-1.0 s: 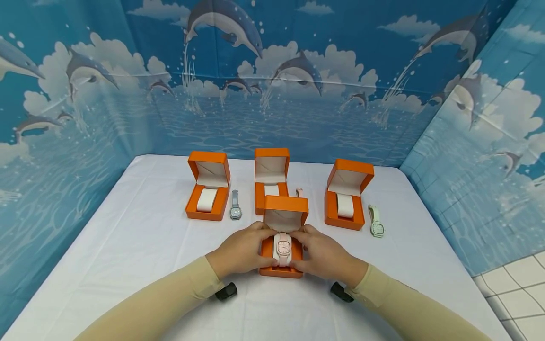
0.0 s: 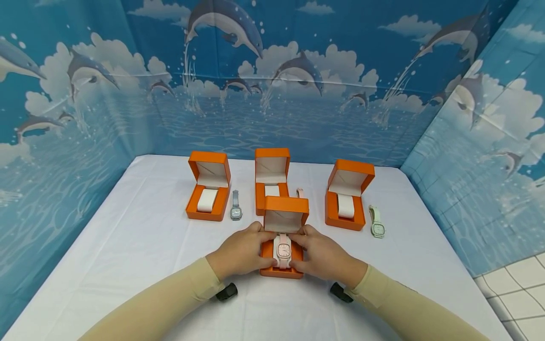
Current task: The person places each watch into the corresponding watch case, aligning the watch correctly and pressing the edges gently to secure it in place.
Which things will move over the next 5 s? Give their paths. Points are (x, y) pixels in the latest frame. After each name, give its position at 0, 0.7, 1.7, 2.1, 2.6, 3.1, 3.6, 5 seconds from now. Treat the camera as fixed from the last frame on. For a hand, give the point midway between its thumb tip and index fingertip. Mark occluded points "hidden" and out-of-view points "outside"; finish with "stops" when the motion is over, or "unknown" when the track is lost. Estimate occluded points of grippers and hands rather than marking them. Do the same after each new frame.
left hand: (285, 250) (285, 250) (282, 244) (271, 207) (278, 199) (279, 204) (279, 214) (277, 254)
right hand: (297, 251) (298, 251) (302, 247) (320, 210) (311, 200) (310, 205) (308, 216) (309, 253)

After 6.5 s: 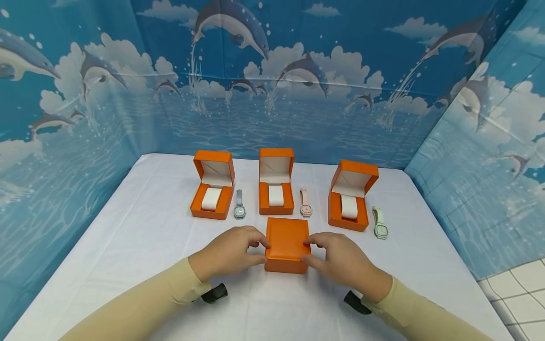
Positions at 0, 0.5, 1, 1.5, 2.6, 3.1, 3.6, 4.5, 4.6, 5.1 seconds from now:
left hand: (275, 253) (254, 219) (226, 193) (218, 189) (221, 195) (221, 196) (221, 197) (221, 195) (221, 194) (218, 189)
right hand: (312, 252) (306, 227) (283, 205) (255, 184) (242, 195) (246, 207) (244, 208) (248, 208) (248, 207) (250, 201)

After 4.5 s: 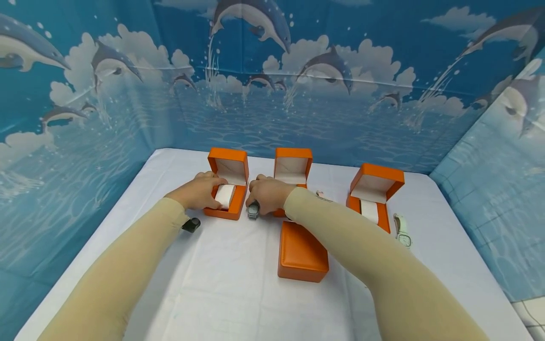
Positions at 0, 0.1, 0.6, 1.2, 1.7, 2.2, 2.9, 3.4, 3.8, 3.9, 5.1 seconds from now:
blue-grey watch: (253, 211) (253, 211) (256, 202) (264, 198) (271, 202) (277, 204) (284, 200) (287, 199) stops
white watch cushion: (225, 196) (225, 194) (222, 190) (235, 188) (255, 191) (265, 192) (273, 198) (276, 199) (278, 197) stops
left hand: (235, 195) (234, 194) (232, 189) (245, 188) (265, 190) (275, 191) (282, 197) (285, 198) (287, 196) stops
right hand: (262, 209) (262, 209) (265, 203) (272, 201) (278, 205) (283, 208) (292, 201) (295, 198) stops

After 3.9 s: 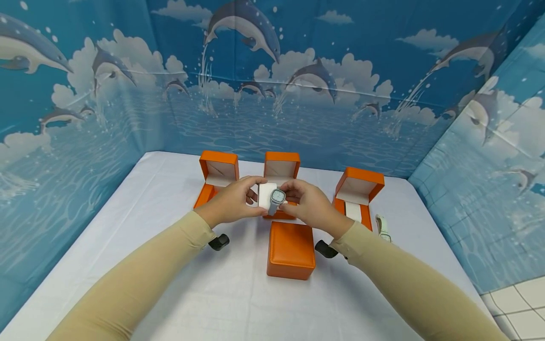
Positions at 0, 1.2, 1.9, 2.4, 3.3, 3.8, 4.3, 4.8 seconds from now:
blue-grey watch: (278, 197) (278, 196) (279, 193) (278, 192) (277, 187) (273, 185) (266, 180) (263, 181)
white watch cushion: (267, 195) (269, 195) (270, 192) (269, 191) (268, 185) (265, 183) (259, 178) (258, 179)
left hand: (276, 196) (279, 195) (280, 193) (279, 191) (279, 185) (275, 183) (269, 178) (267, 179)
right hand: (288, 200) (286, 197) (290, 191) (288, 191) (287, 186) (282, 186) (275, 180) (271, 181)

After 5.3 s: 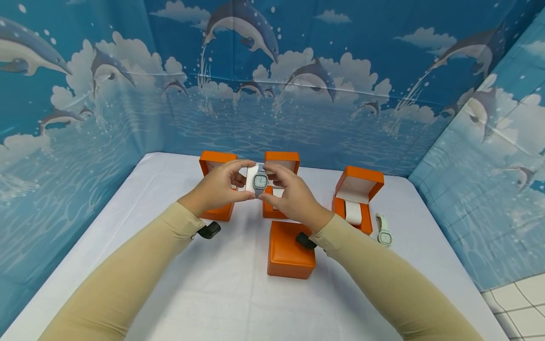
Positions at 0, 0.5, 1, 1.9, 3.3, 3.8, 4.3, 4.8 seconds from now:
white watch cushion: (255, 179) (256, 179) (257, 180) (258, 184) (261, 185) stops

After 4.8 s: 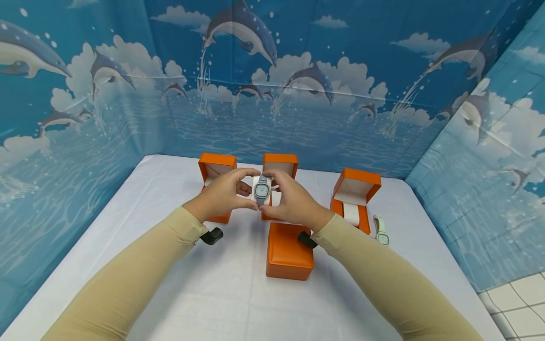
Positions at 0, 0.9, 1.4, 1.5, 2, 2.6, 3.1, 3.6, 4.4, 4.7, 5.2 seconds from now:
blue-grey watch: (261, 190) (256, 188) (250, 187) (248, 187) (238, 187) (224, 188) (215, 188) (214, 188) (212, 192) stops
white watch cushion: (261, 189) (255, 188) (250, 187) (247, 187) (237, 188) (225, 189) (216, 190) (214, 190) (212, 194) (213, 195) (212, 198)
left hand: (269, 189) (263, 188) (258, 186) (255, 187) (244, 187) (230, 188) (222, 187) (221, 188) (219, 191) stops
right hand: (268, 190) (267, 189) (263, 189) (261, 189) (252, 190) (238, 191) (230, 193) (229, 195) (228, 201) (229, 202) (227, 208)

